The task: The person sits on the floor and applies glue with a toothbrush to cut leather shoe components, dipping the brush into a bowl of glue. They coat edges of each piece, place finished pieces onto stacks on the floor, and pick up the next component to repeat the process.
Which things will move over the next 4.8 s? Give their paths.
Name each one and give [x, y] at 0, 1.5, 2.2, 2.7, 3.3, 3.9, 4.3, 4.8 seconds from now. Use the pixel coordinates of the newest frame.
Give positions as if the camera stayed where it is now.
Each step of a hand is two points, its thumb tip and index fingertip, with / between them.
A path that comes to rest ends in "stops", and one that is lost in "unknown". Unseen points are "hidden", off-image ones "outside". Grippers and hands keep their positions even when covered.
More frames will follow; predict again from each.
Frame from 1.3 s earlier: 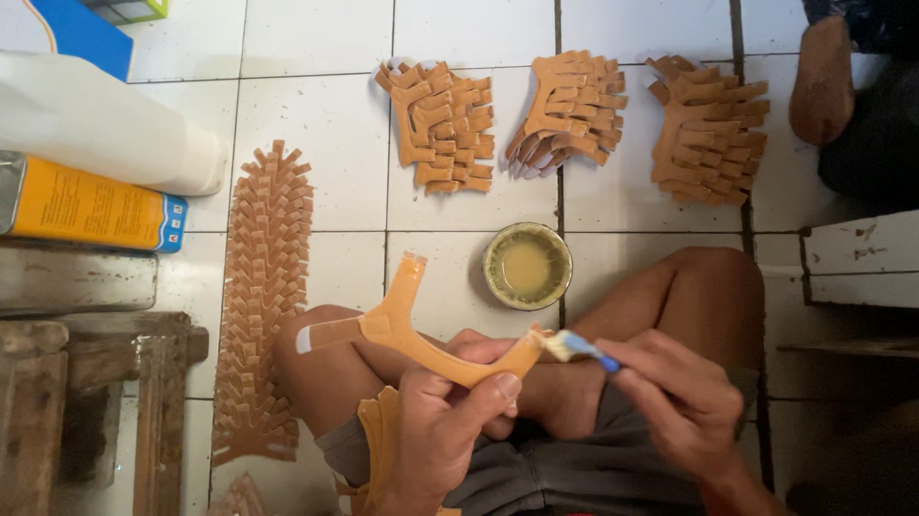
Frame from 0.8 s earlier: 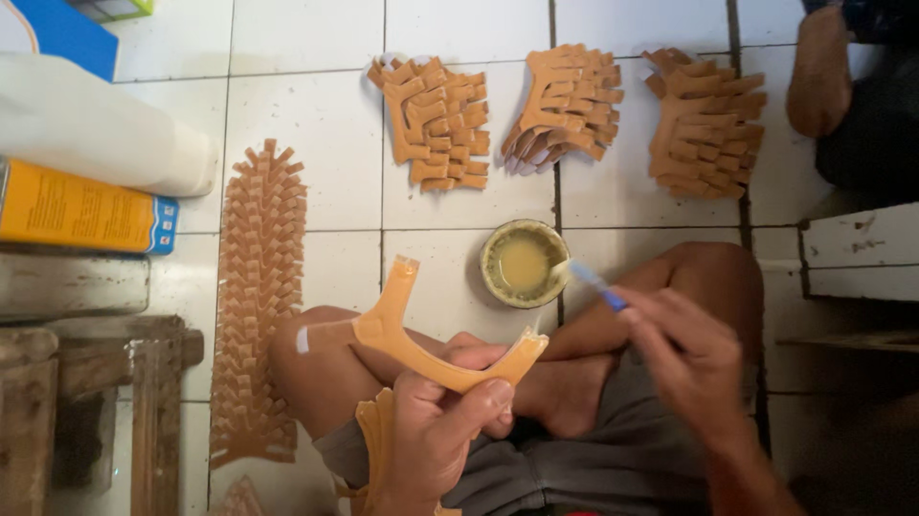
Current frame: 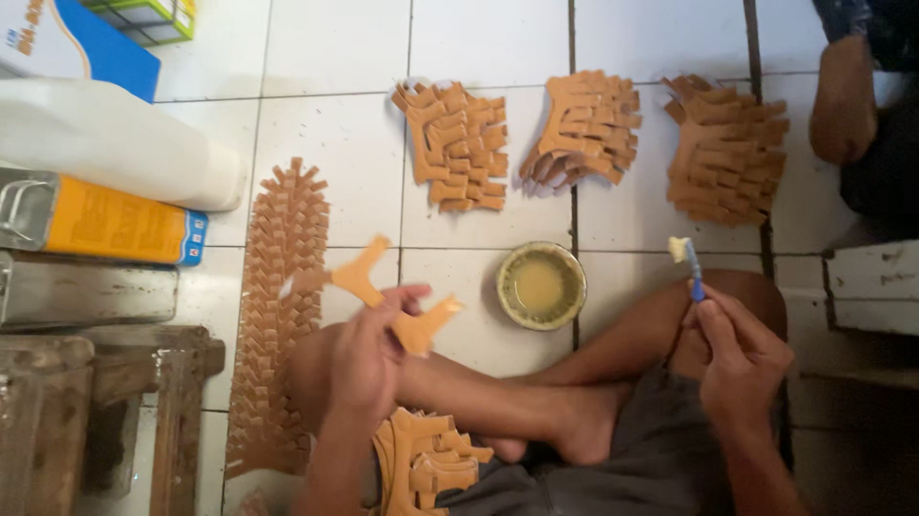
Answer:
blue toothbrush: [695, 278] [649, 269] [632, 253] [613, 252] [613, 253] [609, 259] [669, 247] [706, 249]
Y-shaped tan leather piece: [376, 297] [424, 168] [419, 160] stops
left hand: [390, 302]/[420, 291] [414, 152]/[415, 163] [310, 355]/[314, 367] [399, 477]/[374, 457] [397, 476]/[378, 474] [392, 444]/[389, 443] [546, 344]/[542, 348] [666, 191]/[658, 167]
right hand: [709, 303]/[703, 283] [661, 291]/[663, 276] [649, 275]/[643, 268] [625, 267]/[615, 264] [626, 269]/[615, 266] [626, 279]/[616, 275] [677, 271]/[665, 261] [710, 271]/[687, 259]

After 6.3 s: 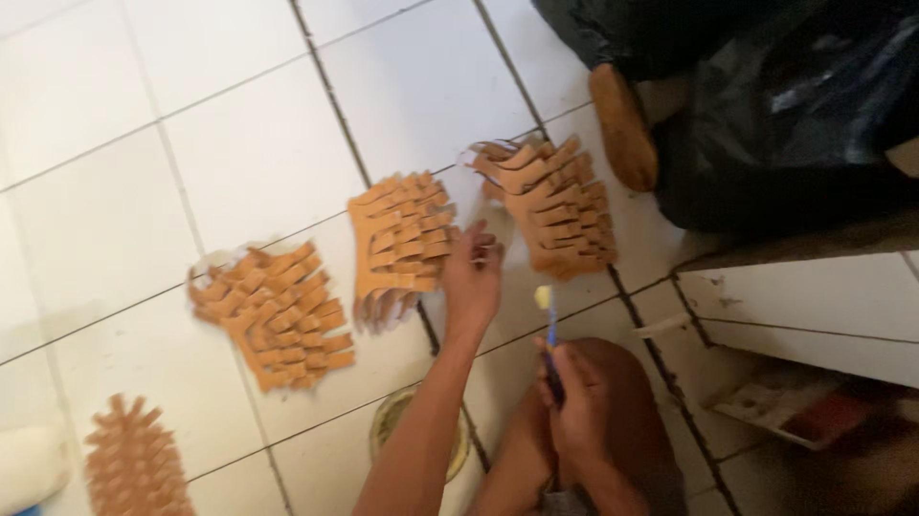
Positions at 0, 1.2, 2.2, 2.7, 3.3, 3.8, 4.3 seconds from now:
Y-shaped tan leather piece: [246, 344] [246, 344] [246, 344] [246, 344] [250, 341] [253, 343] [262, 333]
stack of tan leather pieces: [404, 244] [424, 238] [428, 231] stops
left hand: [495, 241]/[483, 222] [403, 232]/[415, 228] [211, 330]/[203, 322] [248, 323]/[245, 307] [255, 321]/[256, 305] [259, 322]/[260, 302] [268, 312]/[270, 291]
right hand: [561, 352]/[539, 345] [561, 348]/[536, 343] [558, 330]/[534, 328] [564, 331]/[548, 332] [557, 336]/[540, 338] stops

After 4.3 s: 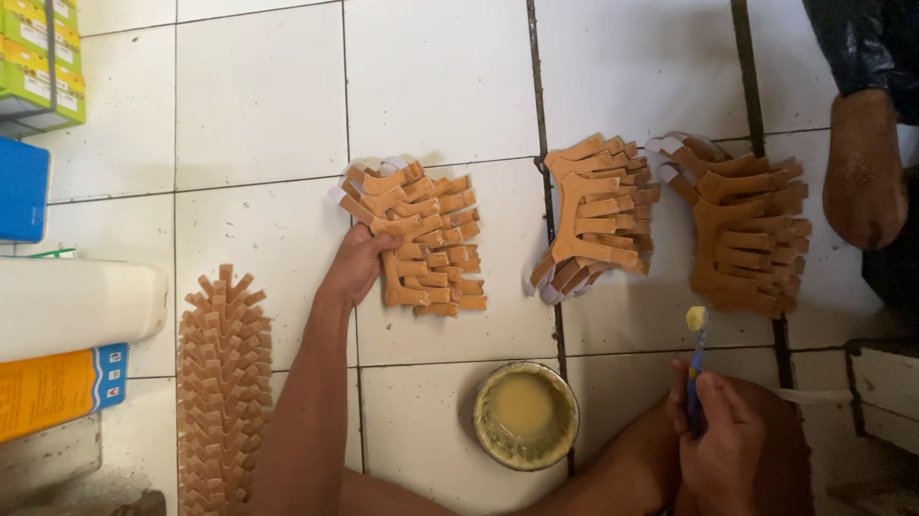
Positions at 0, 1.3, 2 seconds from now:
Y-shaped tan leather piece: [389, 257] [412, 230] [418, 214]
stack of tan leather pieces: [427, 239] [450, 213] [460, 194]
left hand: [396, 237]/[398, 215] [417, 210]/[426, 190] [422, 188]/[429, 177]

